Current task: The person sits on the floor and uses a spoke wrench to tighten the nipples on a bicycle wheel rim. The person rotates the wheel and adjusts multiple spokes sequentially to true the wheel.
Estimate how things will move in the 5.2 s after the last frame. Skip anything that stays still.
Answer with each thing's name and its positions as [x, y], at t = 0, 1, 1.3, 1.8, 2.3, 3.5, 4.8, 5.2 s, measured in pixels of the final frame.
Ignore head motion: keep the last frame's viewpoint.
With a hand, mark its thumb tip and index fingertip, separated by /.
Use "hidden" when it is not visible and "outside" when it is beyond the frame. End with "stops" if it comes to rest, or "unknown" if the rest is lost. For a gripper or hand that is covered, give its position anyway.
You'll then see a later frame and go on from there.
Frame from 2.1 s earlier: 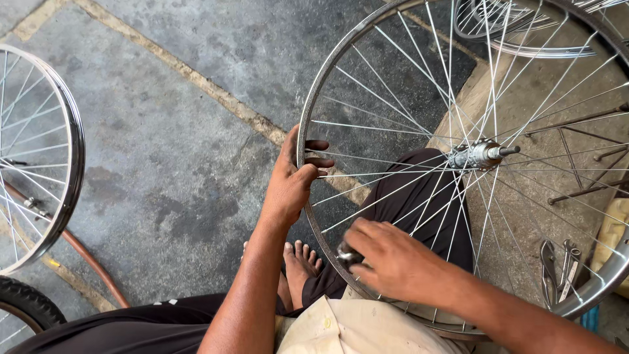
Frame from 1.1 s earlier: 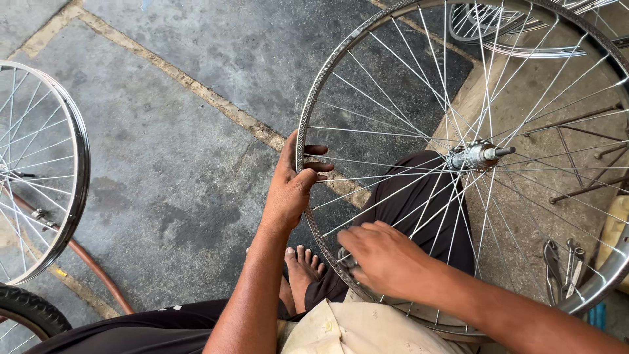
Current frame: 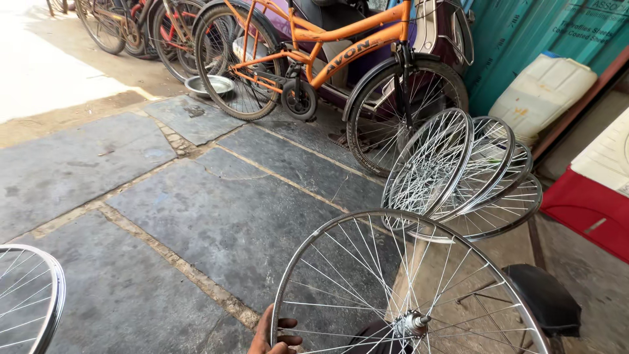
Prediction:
chrome spoked bicycle wheel: [409, 325] [408, 313] [397, 311] [400, 307] [405, 308] stops
left hand: [281, 340]/[273, 303] [279, 288]/[264, 269] [275, 288]/[261, 269] [273, 302]/[262, 280] [279, 320]/[269, 292] [290, 306]/[283, 273] [290, 308]/[283, 275] [293, 310]/[282, 286]
right hand: [325, 327]/[326, 315] [307, 329]/[318, 326] [302, 327]/[314, 327] [301, 337]/[316, 341] outside outside outside outside

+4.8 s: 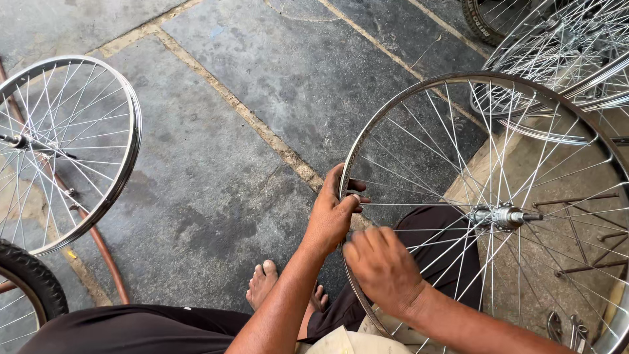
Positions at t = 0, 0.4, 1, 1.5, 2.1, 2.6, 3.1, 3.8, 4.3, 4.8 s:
left hand: [354, 199]/[348, 164] [356, 200]/[344, 176] [350, 200]/[347, 186] stops
right hand: [358, 259]/[359, 252] [362, 274]/[363, 255] [360, 269]/[363, 254] [357, 264]/[359, 262] [365, 274]/[362, 266] [381, 272]/[373, 260] [358, 254]/[367, 257] [360, 262]/[364, 262] [366, 275]/[360, 264] [366, 255]/[369, 251]

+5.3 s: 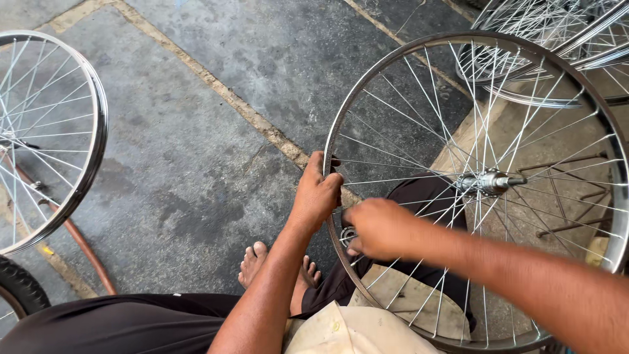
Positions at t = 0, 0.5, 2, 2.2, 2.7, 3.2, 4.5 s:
small round metal spoke wrench: [349, 237] hidden [356, 265] [357, 262] [341, 203] [347, 236] [349, 236]
left hand: [339, 176]/[337, 161] [339, 178]/[335, 165] [340, 177]/[336, 163] [341, 172]/[336, 156] [338, 169]/[332, 142] stops
right hand: [354, 249]/[356, 229] [367, 237]/[363, 230] [367, 271]/[356, 251] [368, 265]/[359, 249] [345, 212]/[348, 199] [352, 232]/[350, 222] [352, 242]/[348, 212]

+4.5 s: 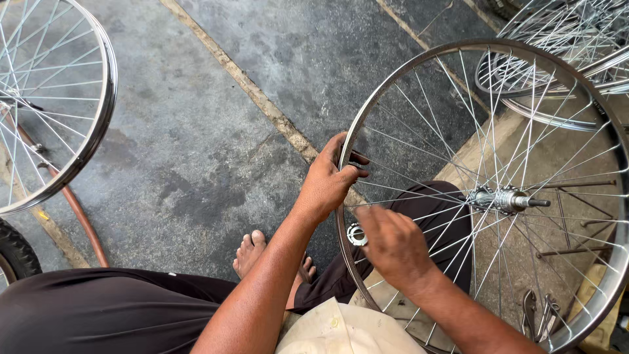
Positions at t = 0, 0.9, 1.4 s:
right hand: [359, 241]/[359, 210] [359, 241]/[360, 215] [361, 241]/[363, 223]

